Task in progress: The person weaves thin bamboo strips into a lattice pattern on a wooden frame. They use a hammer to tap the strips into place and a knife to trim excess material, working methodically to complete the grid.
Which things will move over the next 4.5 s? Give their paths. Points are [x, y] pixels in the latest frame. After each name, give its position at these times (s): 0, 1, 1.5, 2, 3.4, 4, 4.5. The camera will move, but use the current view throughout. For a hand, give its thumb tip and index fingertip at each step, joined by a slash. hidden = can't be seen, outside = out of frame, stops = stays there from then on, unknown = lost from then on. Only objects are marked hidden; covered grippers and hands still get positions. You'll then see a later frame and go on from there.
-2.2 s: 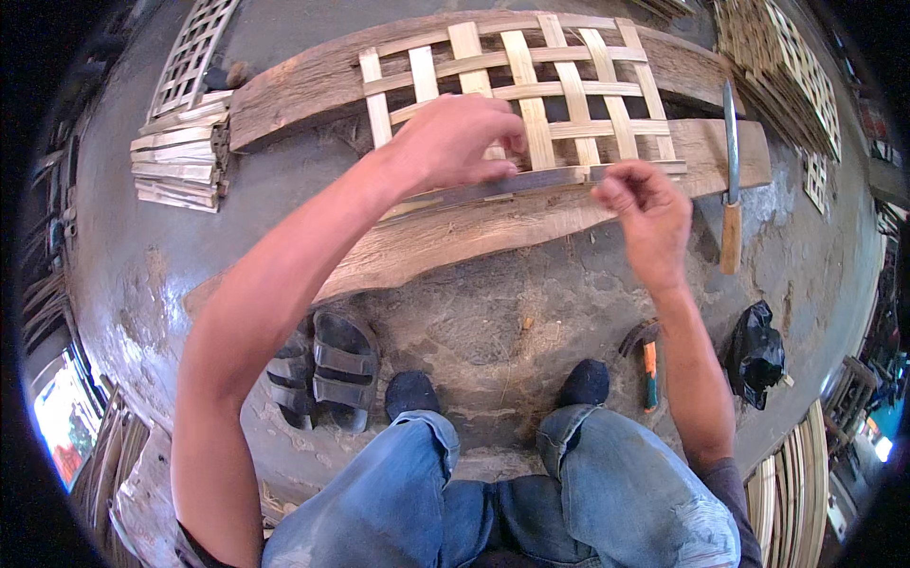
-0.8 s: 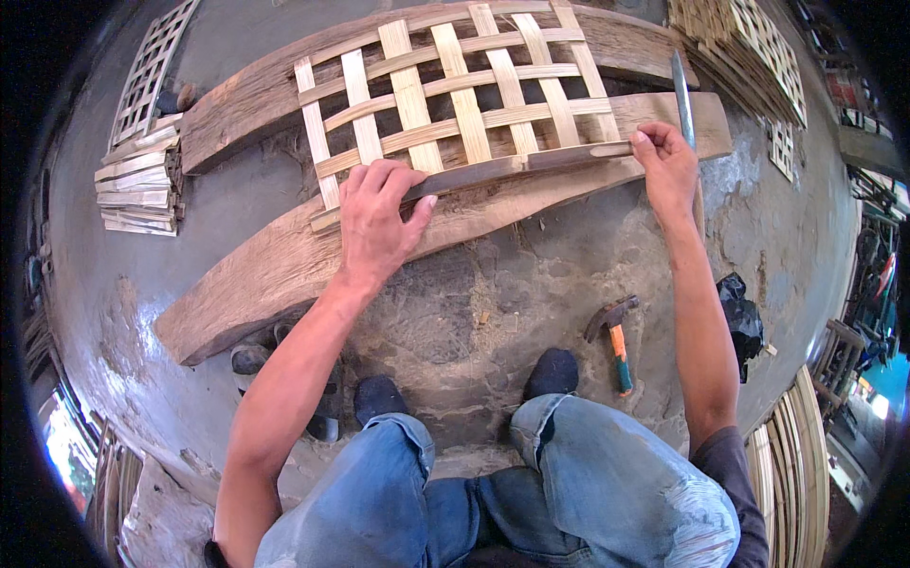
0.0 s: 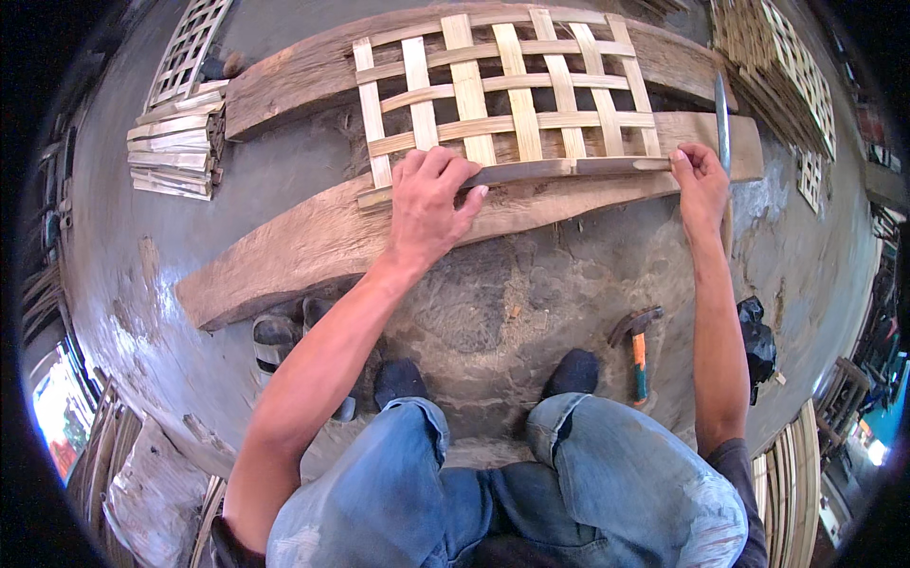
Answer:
left hand: [479, 191]/[470, 172] [473, 187]/[468, 176] [465, 189]/[458, 175] [462, 188]/[453, 176] [464, 199]/[456, 181] [471, 195]/[463, 180] [457, 188]/[477, 166]
right hand: [677, 151]/[679, 145] [554, 407]/[537, 385] outside [661, 165]/[659, 158] [654, 168]/[657, 166] [659, 165]/[663, 165] [661, 158]/[677, 163]

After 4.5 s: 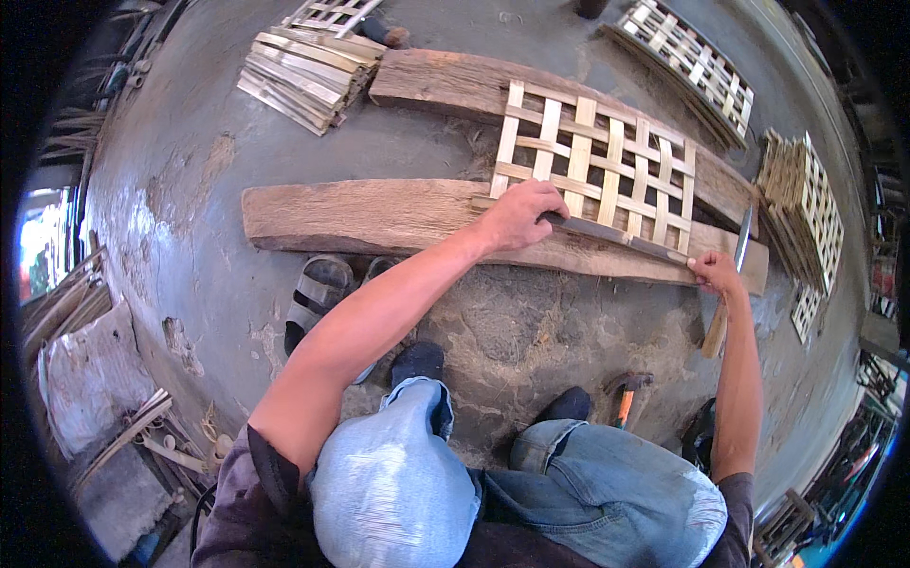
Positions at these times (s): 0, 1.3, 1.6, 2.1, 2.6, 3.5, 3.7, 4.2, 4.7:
right hand: [687, 260]/[698, 267] [686, 497]/[693, 499] [694, 499]/[668, 518] [595, 249]/[597, 235] [576, 225]/[577, 218] [704, 258]/[707, 259] [702, 257]/[706, 259] [702, 259]/[706, 261] [581, 228]/[584, 221]

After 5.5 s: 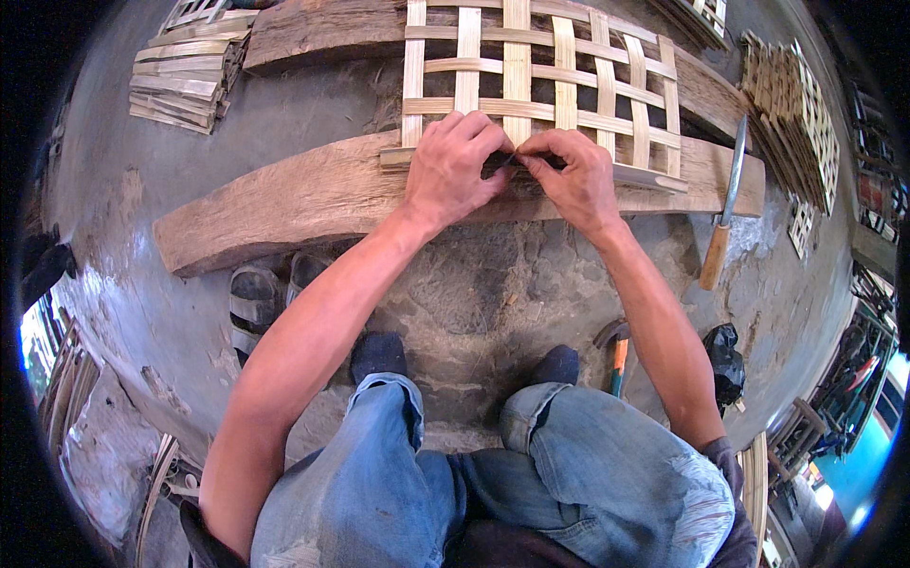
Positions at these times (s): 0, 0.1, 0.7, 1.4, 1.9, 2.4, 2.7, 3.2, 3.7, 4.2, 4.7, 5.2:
left hand: [501, 172]/[502, 147] [501, 171]/[501, 149] [504, 167]/[507, 148] [502, 164]/[503, 147] [506, 168]/[508, 147] [502, 163]/[506, 143] [491, 168]/[492, 148] [489, 163]/[491, 144] [480, 165]/[481, 145] [491, 166]/[492, 146] [490, 168]/[492, 146] [506, 171]/[496, 149]
right hand: [527, 161]/[526, 147] [528, 163]/[526, 150] [527, 168]/[524, 153] [528, 164]/[528, 149] [536, 158]/[534, 149] [545, 149]/[548, 135] [677, 229]/[685, 220] outside [667, 211]/[670, 209] [672, 179]/[673, 174] stops

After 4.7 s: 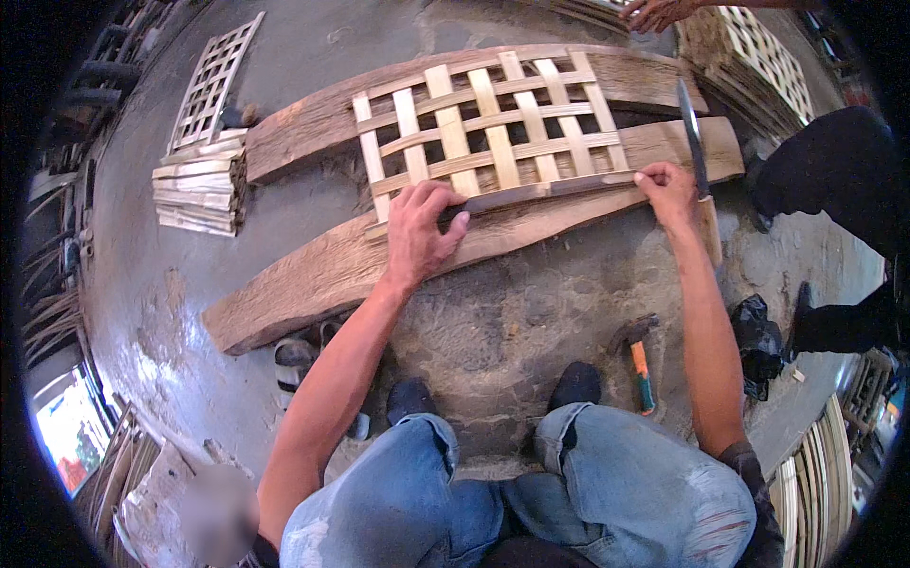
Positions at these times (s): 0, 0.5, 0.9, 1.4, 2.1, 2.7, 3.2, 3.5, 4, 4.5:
left hand: [461, 219]/[456, 200] [476, 218]/[460, 202] [481, 217]/[468, 201] [476, 219]/[462, 202] [480, 218]/[466, 201] [480, 221]/[467, 201] [478, 219]/[469, 200] [477, 218]/[469, 196] stops
right hand: [635, 176]/[641, 174] [638, 175]/[643, 174] [652, 171]/[659, 167] outside [496, 201]/[493, 192] [491, 206]/[489, 194] stops

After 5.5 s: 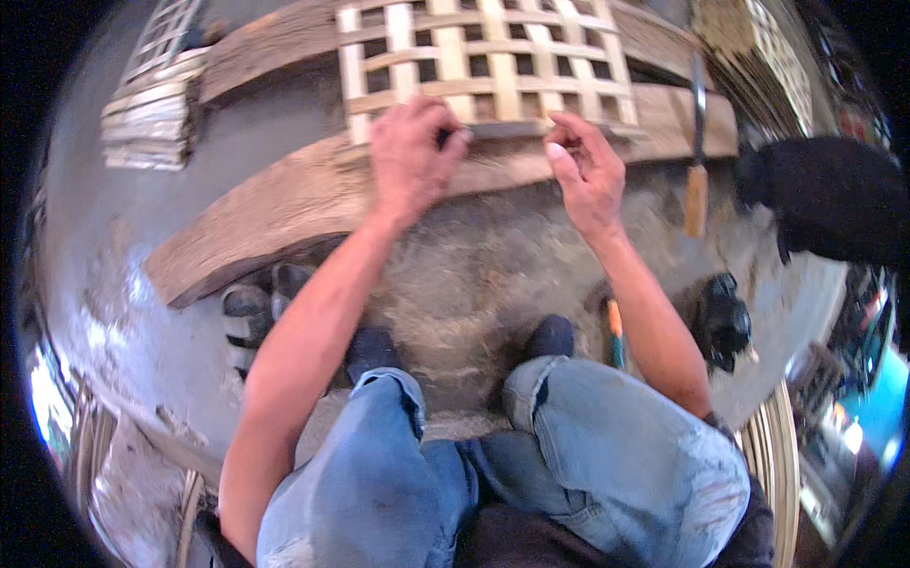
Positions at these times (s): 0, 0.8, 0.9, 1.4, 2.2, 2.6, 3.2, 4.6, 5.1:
claw hammer with orange and green handle: [614, 317] [589, 216] [555, 178] [532, 165] [716, 129] hidden hidden [514, 174] [511, 160]
left hand: [462, 136]/[451, 130] [464, 136]/[455, 132] [461, 139]/[452, 134] [461, 143]/[455, 132] [470, 134]/[460, 131] [481, 134]/[471, 130] [480, 136]/[470, 132] [452, 145]/[452, 133] [452, 134]/[452, 119]
right hand: [548, 148]/[548, 122] [586, 238]/[585, 218] [552, 197]/[557, 194] [526, 185]/[535, 184] [712, 159]/[681, 161] unknown

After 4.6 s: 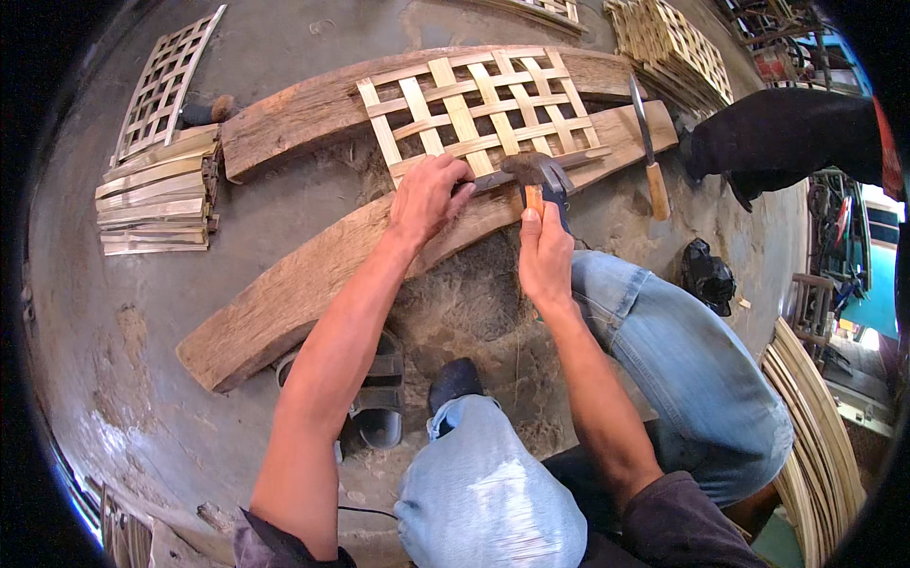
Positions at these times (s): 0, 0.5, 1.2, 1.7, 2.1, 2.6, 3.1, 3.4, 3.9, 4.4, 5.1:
claw hammer with orange and green handle: [535, 199] [532, 188] [537, 186] [495, 214] [502, 216] [533, 189] [531, 189] [540, 195] [530, 199] [560, 196] [542, 201]
left hand: [469, 189]/[467, 179] [468, 180]/[466, 168] [461, 179]/[452, 143] [460, 175]/[452, 143] stops
right hand: [528, 207]/[529, 213] [523, 198]/[527, 207] [524, 199]/[531, 204] [490, 226]/[506, 224] [496, 224]/[511, 222] [525, 200]/[534, 205] [528, 198]/[535, 202] [533, 203]/[536, 208] [520, 202]/[529, 208] [543, 202]/[530, 218] [534, 206]/[518, 220]

